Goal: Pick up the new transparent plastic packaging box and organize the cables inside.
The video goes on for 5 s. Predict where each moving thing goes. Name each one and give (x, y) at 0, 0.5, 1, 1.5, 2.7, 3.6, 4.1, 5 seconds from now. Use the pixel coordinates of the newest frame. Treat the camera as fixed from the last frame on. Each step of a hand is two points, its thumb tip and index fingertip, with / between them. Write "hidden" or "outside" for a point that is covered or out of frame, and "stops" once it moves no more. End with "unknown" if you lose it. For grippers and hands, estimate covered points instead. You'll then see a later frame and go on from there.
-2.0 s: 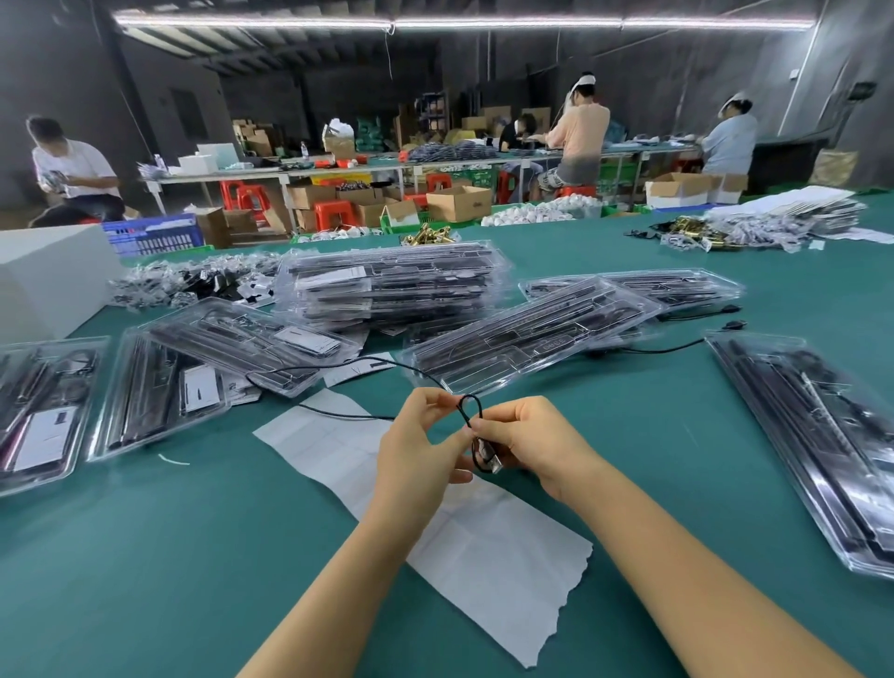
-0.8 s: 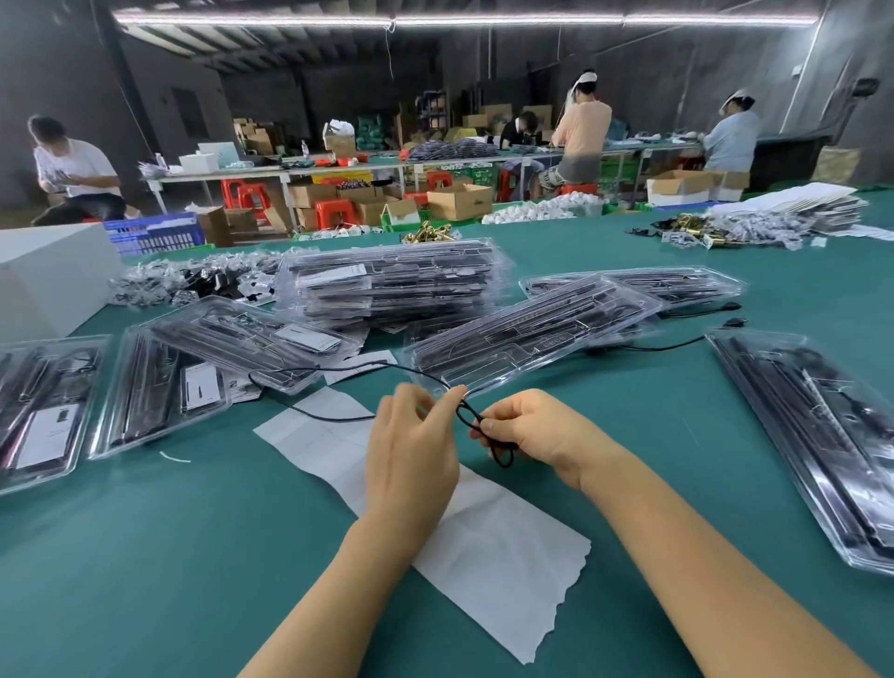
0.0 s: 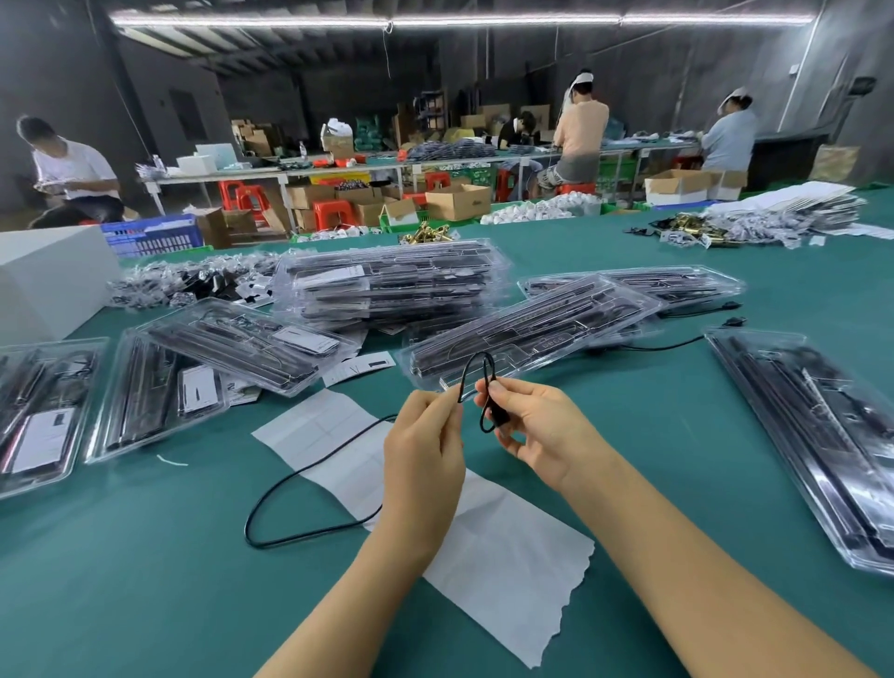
black USB cable: (487, 400) (479, 402) (474, 406) (481, 408) (502, 424) (490, 435) (493, 457) (477, 431)
left hand: (452, 407)/(461, 389) (451, 422)/(466, 388) (452, 435)/(462, 387) (467, 429)/(480, 397) (484, 439)/(489, 436) (477, 435)/(464, 433) (492, 451)/(450, 438) (443, 422)/(456, 427)
right hand: (483, 385)/(471, 387) (477, 388)/(462, 390) (466, 396)/(456, 383) (475, 398)/(462, 394) (490, 416)/(485, 417) (482, 423)/(465, 432) (489, 451)/(475, 470) (484, 433)/(474, 446)

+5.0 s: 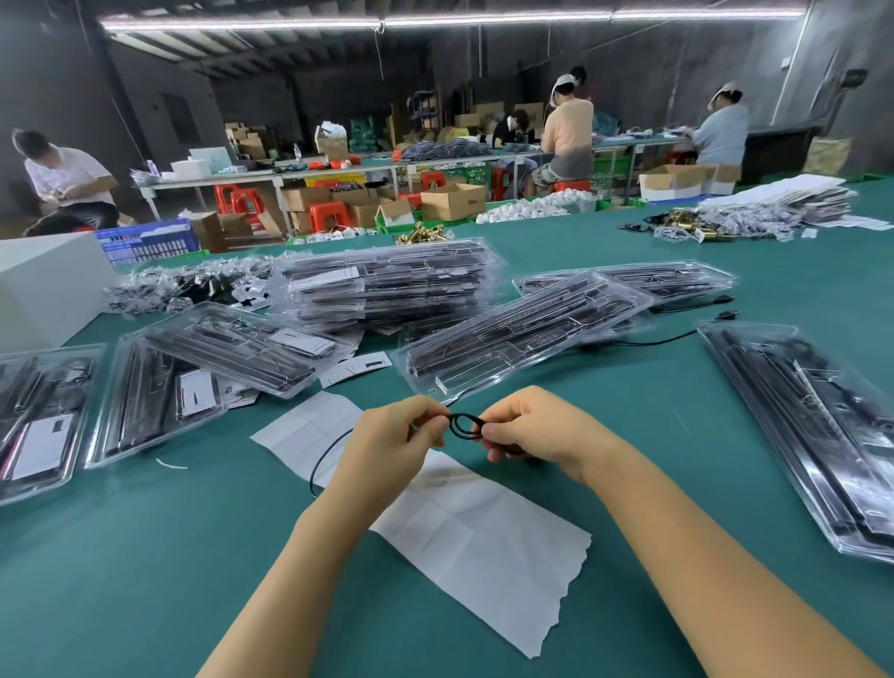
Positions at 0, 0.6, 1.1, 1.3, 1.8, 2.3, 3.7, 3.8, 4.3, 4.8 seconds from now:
black USB cable: (472, 428) (487, 396) (468, 398) (467, 397) (475, 388) (490, 397) (476, 423) (474, 422) stops
long white backing paper sheet: (436, 509) (436, 509) (436, 509) (436, 509) (436, 509) (475, 530) (463, 509) (459, 503) (451, 502) (445, 497)
left hand: (439, 420)/(452, 424) (418, 391)/(428, 381) (442, 412)/(454, 396) (448, 417)/(466, 385) (456, 422)/(467, 377) (474, 432)/(481, 379) (457, 414)/(462, 390) (451, 410)/(459, 388) (469, 412)/(452, 371) (479, 410)/(447, 365)
right hand: (480, 430)/(469, 442) (478, 396)/(468, 392) (460, 395)/(451, 390) (460, 392)/(454, 389) (466, 385)/(446, 394) (478, 389)/(465, 392) (470, 413)/(459, 425) stops

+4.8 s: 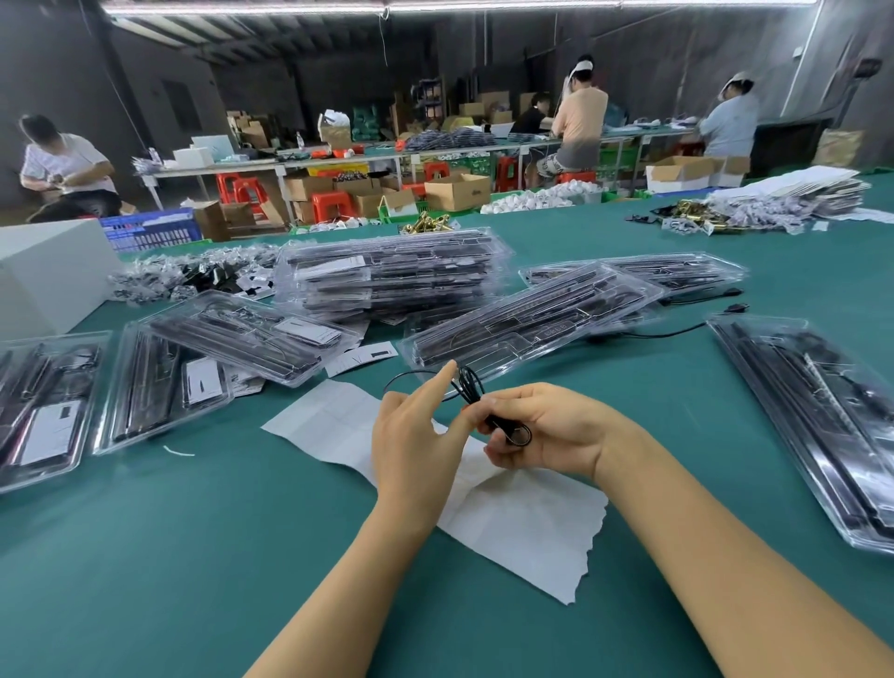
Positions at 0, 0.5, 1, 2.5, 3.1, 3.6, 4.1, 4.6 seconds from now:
black USB cable: (486, 405) (499, 406) (484, 403) (471, 397) (518, 375) (512, 403) (514, 412) (551, 407)
long white backing paper sheet: (458, 485) (451, 446) (483, 456) stops
left hand: (487, 400)/(456, 355) (443, 385)/(451, 376) (423, 383)/(428, 392) (461, 395)/(471, 365) (448, 393)/(458, 410) (494, 424)/(504, 421) (503, 426)/(526, 409) (462, 415)/(455, 394)
right hand: (475, 405)/(465, 420) (487, 396)/(479, 409) (472, 390)/(459, 403) (455, 387)/(438, 395) (508, 359)/(495, 363) (505, 394)/(493, 409) (509, 406)/(499, 413) (547, 403)/(540, 409)

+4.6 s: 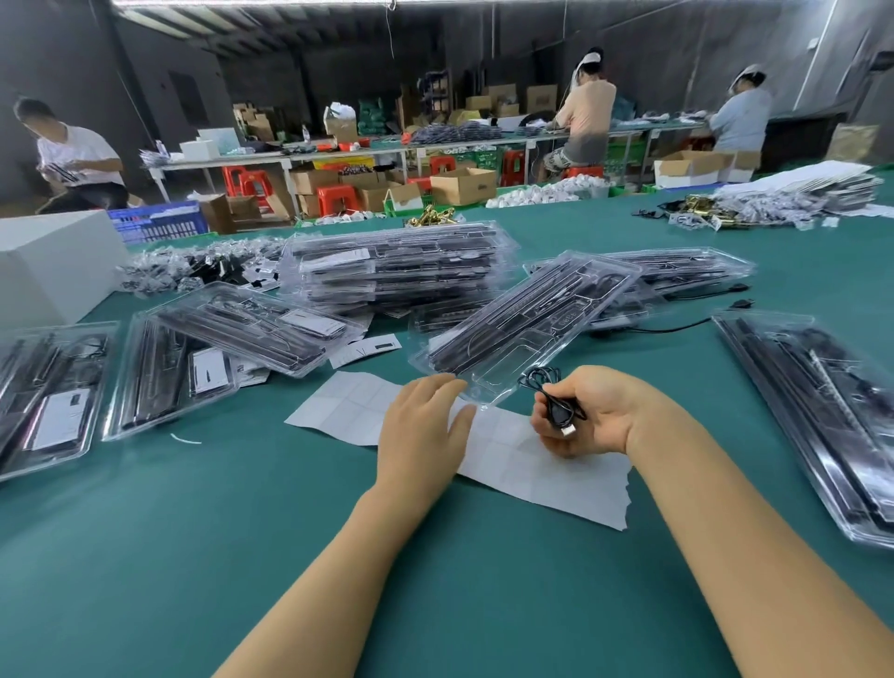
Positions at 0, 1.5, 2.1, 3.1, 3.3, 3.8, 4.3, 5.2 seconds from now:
black USB cable: (553, 400) (581, 403) (576, 399) (567, 403) (571, 395) (552, 381) (546, 423) (528, 410)
transparent plastic packaging box: (528, 326) (528, 341) (526, 340) (533, 342) (534, 344) (530, 342) (529, 344) (520, 345)
left hand: (465, 407)/(458, 386) (490, 447)/(487, 441) (480, 398)/(482, 410) (473, 393)/(479, 410) (469, 387)/(478, 408) (476, 389)/(486, 410) (480, 389)/(488, 410) (484, 389)/(491, 408)
right hand: (549, 396)/(542, 402) (563, 396)/(573, 411) (563, 389)/(561, 407) (561, 410)/(546, 407) (570, 393)/(555, 399) (558, 412)/(557, 424) (547, 397)/(545, 396) (520, 390)/(537, 387)

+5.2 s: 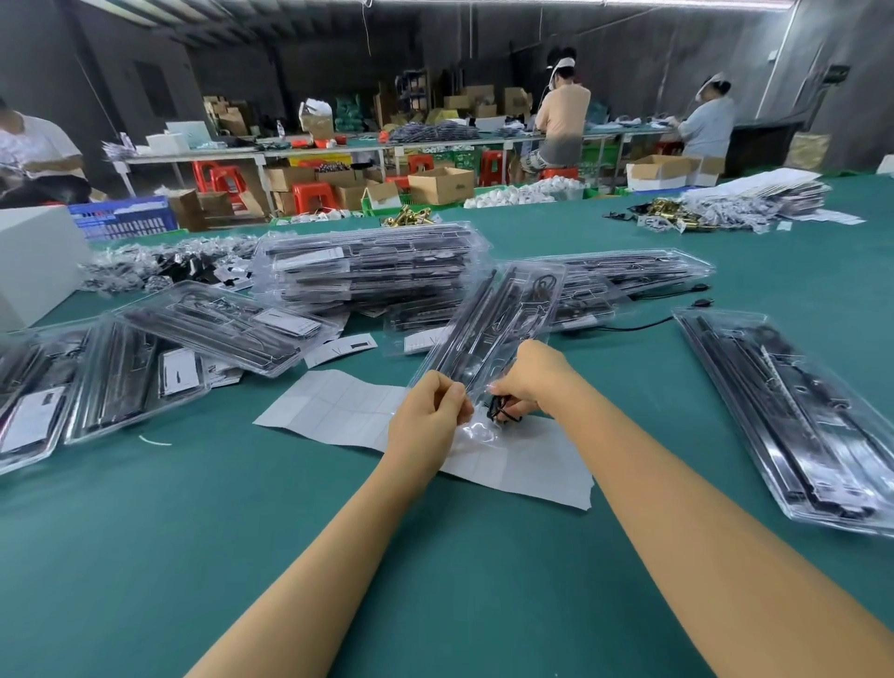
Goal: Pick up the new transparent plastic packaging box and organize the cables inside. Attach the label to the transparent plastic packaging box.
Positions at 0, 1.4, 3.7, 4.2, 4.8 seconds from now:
black USB cable: (500, 405) (505, 408) hidden hidden (511, 382)
small white label card: (339, 348) (339, 348) (339, 348) (335, 359) (514, 292)
left hand: (456, 386)/(463, 404) (550, 464)/(509, 404) unknown
right hand: (492, 387)/(508, 383) (508, 381)/(530, 391) (341, 357)/(352, 321) (340, 348)/(349, 332) (524, 314)/(528, 327)

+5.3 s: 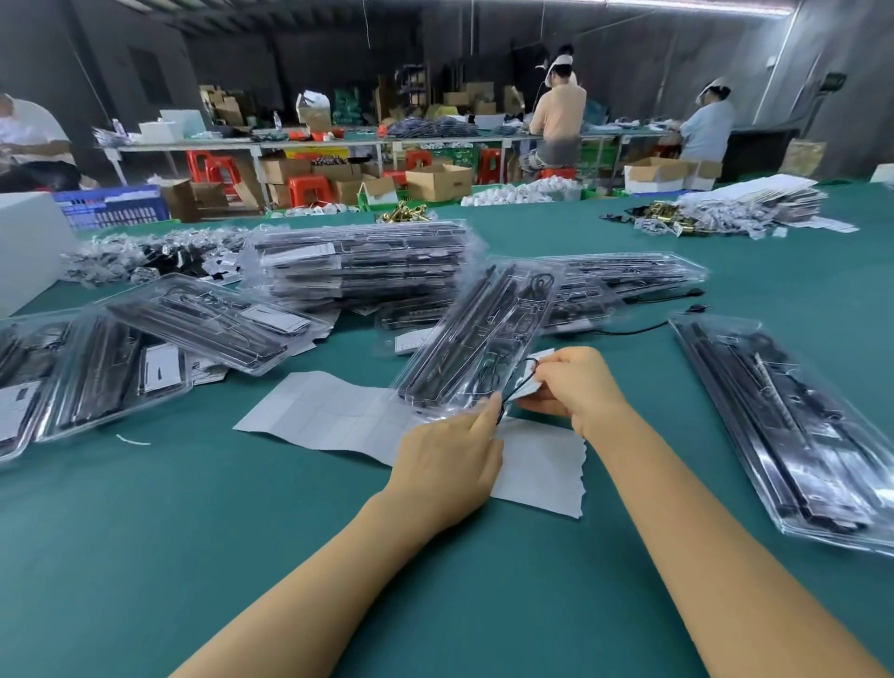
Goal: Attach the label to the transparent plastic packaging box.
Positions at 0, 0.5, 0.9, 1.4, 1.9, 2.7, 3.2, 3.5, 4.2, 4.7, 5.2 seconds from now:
black USB cable: (507, 389) (488, 396) hidden hidden hidden (500, 410) (483, 411) (485, 412) (479, 419) (469, 416) (462, 412)
small white label card: (531, 375) (520, 384) (518, 385) (505, 381) (497, 378) (496, 382) (487, 377) (486, 379) (483, 390) (489, 380) (485, 381)
left hand: (497, 431)/(497, 383) (507, 421)/(496, 400) (505, 422)/(492, 423) (519, 440)/(492, 424) (531, 448)/(494, 399) (523, 444)/(492, 388) (512, 446)/(473, 395) (506, 444)/(474, 396) (513, 460)/(457, 403) (501, 444)/(473, 394) (504, 446)/(447, 395)
right hand: (542, 384)/(531, 377) (539, 375)/(537, 374) (524, 406)/(520, 405) (503, 386)/(517, 396) (492, 382)/(518, 390) (488, 380)/(524, 374) (491, 366)/(509, 382) (496, 363)/(509, 384) (463, 378)/(503, 376) (493, 380)/(509, 369) (480, 374)/(506, 363)

